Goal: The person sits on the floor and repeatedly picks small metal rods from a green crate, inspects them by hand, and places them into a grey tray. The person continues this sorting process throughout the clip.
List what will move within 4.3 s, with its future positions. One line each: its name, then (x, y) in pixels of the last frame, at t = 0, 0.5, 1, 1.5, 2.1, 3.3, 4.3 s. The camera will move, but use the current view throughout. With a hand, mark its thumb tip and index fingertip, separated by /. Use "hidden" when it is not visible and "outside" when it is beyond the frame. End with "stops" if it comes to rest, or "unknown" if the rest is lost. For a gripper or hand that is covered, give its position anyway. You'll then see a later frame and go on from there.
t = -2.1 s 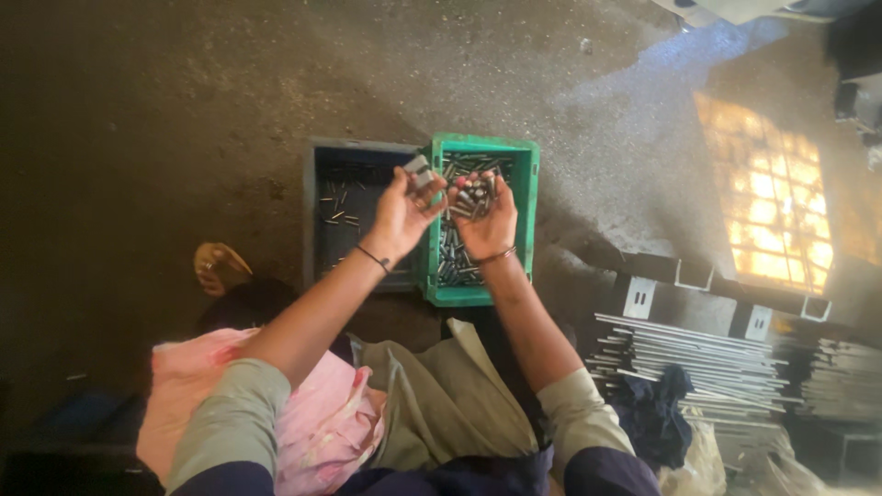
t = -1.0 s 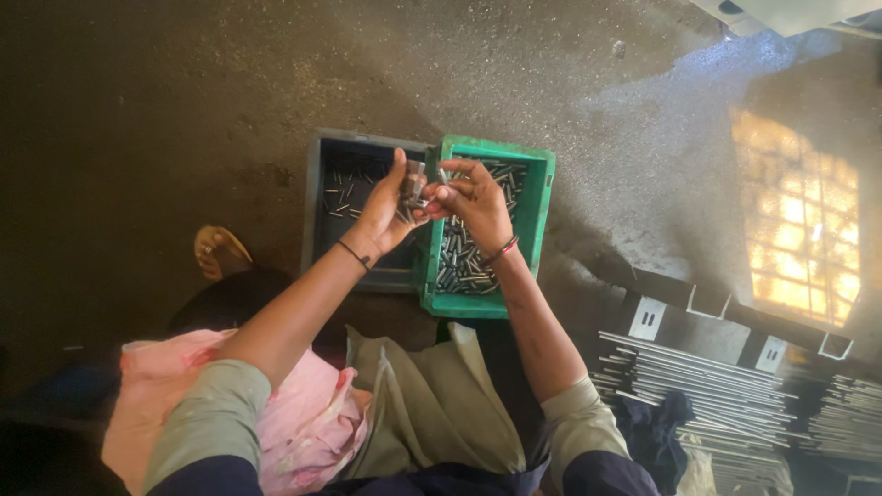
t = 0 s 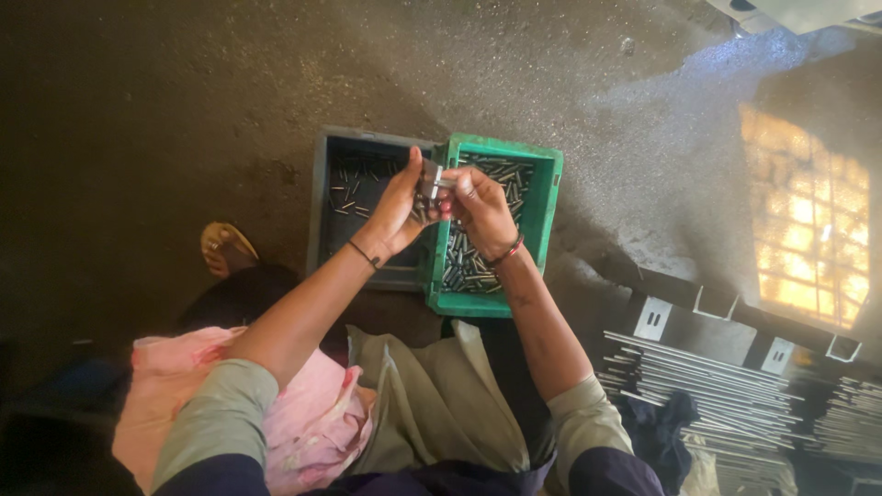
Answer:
left hand: (412, 153)/(445, 178) (399, 150)/(420, 174) (400, 152)/(427, 176) (404, 148)/(430, 176) (405, 151)/(423, 173) (397, 149)/(421, 181) (392, 147)/(415, 174)
right hand: (462, 177)/(443, 177) (433, 205)/(437, 188) (441, 187)/(433, 174) (443, 182)/(436, 176) (439, 187)/(436, 176) (440, 184)/(438, 177) (429, 188)/(430, 180)

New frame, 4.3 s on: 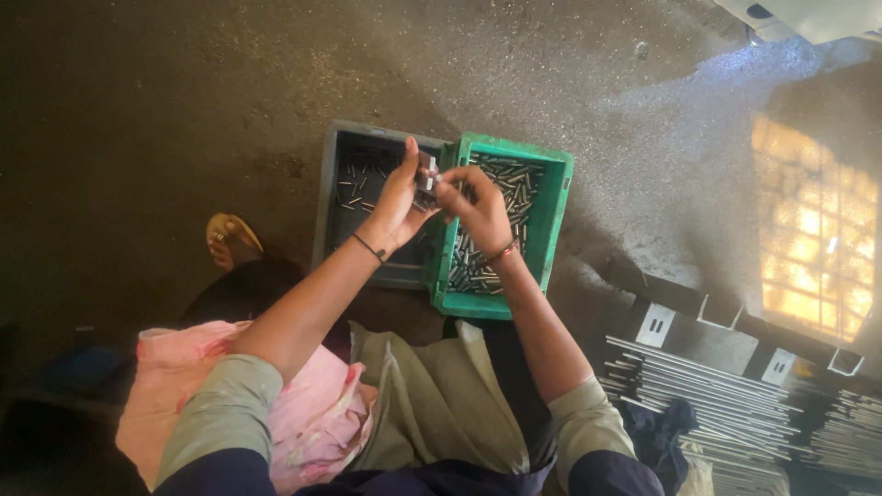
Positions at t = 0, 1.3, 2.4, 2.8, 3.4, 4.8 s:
left hand: (405, 143)/(426, 172) (412, 152)/(434, 170) (414, 144)/(435, 168) (416, 153)/(445, 166) (415, 148)/(441, 170) (422, 146)/(446, 168)
right hand: (440, 187)/(441, 179) (441, 187)/(450, 181) (482, 167)/(455, 182) (427, 196)/(443, 182) (449, 177)/(443, 171) (449, 188)/(444, 174)

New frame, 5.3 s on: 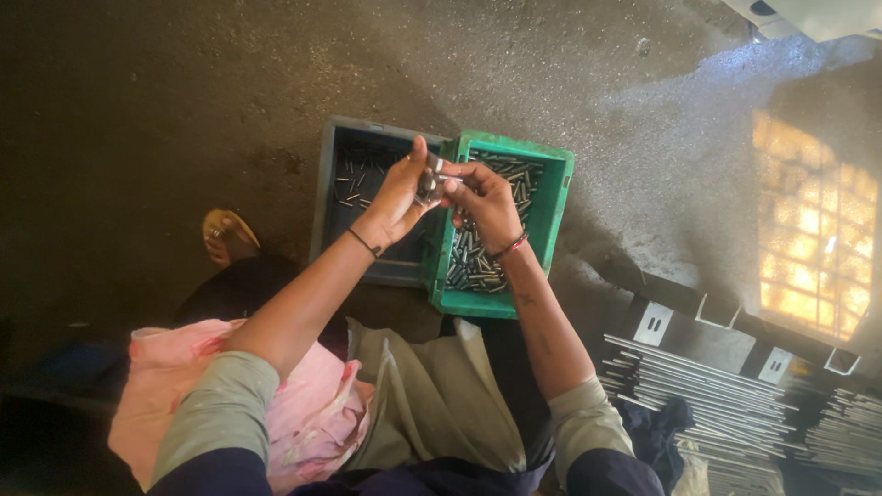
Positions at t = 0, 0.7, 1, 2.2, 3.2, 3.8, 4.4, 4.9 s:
left hand: (414, 143)/(439, 168) (433, 152)/(440, 177) (427, 151)/(440, 172) (408, 142)/(434, 168) (409, 139)/(439, 167) (405, 135)/(447, 161) (416, 144)/(451, 165) (428, 147)/(451, 168)

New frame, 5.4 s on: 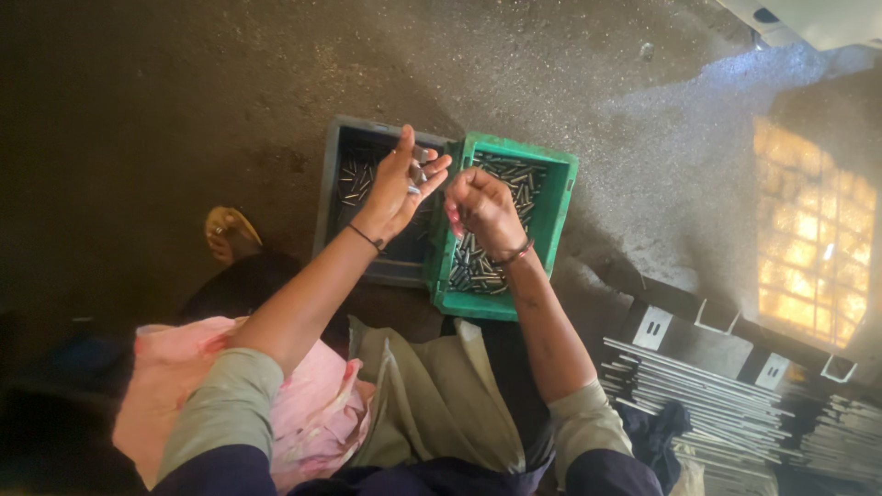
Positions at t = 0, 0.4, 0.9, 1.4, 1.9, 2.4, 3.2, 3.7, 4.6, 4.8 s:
small slotted metal gauge block: (418, 163) (438, 180) (433, 174) (428, 170) (446, 166) (422, 163) (441, 179) (438, 169) (399, 159) (402, 164)
handful of short metal rods: (415, 186) (430, 199) (427, 196) (423, 192) (420, 189) (416, 186) hidden hidden (432, 204) hidden
left hand: (402, 130)/(427, 152) (425, 146)/(466, 171) (416, 142)/(454, 166) (411, 135)/(438, 163) (427, 150)/(446, 157) (404, 138)/(437, 166) (422, 146)/(458, 170) (419, 145)/(457, 163) (380, 125)/(405, 151) (383, 137)/(407, 161)
right hand: (461, 188)/(462, 193) (445, 191)/(448, 186) (452, 183)/(455, 171) (450, 186)/(442, 185) (423, 202)/(439, 177) (443, 186)/(440, 177) (466, 173)/(448, 176) (427, 194)/(440, 183) (443, 189)/(442, 171) (483, 171)/(486, 163)

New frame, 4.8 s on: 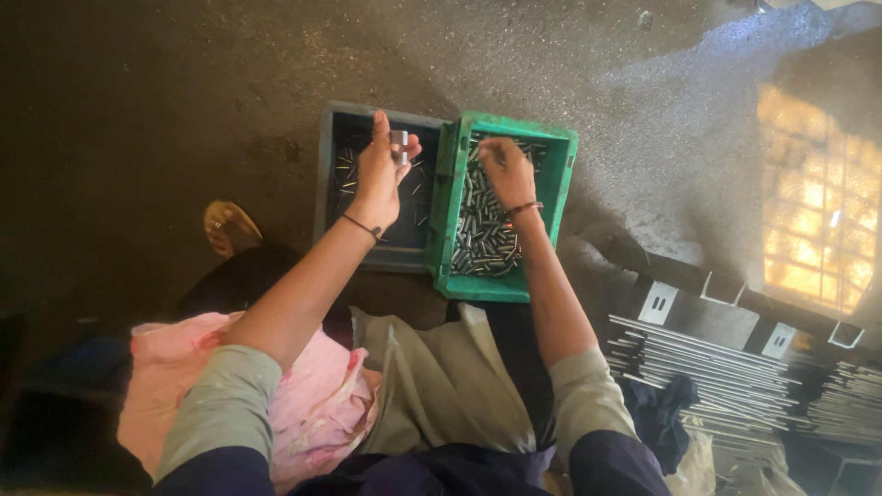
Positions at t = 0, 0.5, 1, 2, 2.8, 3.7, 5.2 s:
small slotted metal gauge block: (400, 146) (395, 166) (396, 227) (365, 239) (326, 260) (295, 295) (367, 274)
handful of short metal rods: hidden (468, 204) (476, 248) (382, 262) (359, 273) (317, 336) (376, 299)
left hand: (379, 119)/(405, 142) (375, 135)/(396, 165) (378, 198)/(392, 227) (353, 242)/(375, 234) (318, 270)/(349, 259) (283, 301)/(312, 296) (339, 262)/(371, 274)
right hand: (482, 150)/(485, 141) (443, 220)/(452, 198) (462, 242)/(462, 238) (408, 241)/(392, 245) (394, 239)/(377, 244) (348, 320)/(327, 319) (384, 319)/(393, 292)

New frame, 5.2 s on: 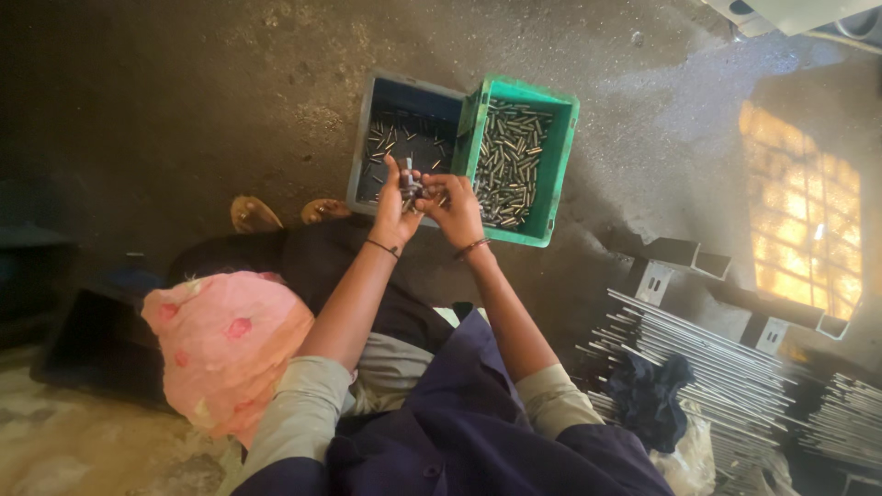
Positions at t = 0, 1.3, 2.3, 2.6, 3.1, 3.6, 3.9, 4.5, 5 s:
small slotted metal gauge block: (407, 175) (417, 175) (413, 184) (418, 192) (415, 197) (419, 197) (410, 189) stops
handful of short metal rods: (412, 197) (425, 190) (423, 202) (421, 214) (418, 213) (422, 212) (413, 205) stops
left hand: (385, 160)/(410, 176) (394, 153)/(420, 173) (391, 161)/(418, 178) (396, 167)/(430, 188) (395, 168)/(421, 190) (395, 166)/(425, 186) (380, 163)/(409, 182) (382, 160)/(414, 179) (378, 158)/(414, 175)
right hand: (421, 206)/(431, 179) (468, 170)/(452, 179) (444, 197)/(438, 191) (442, 191)/(429, 187) (426, 195)/(425, 188) (446, 189)/(430, 191) (430, 195)/(425, 196) (426, 197)/(421, 182) (418, 192)/(413, 182)

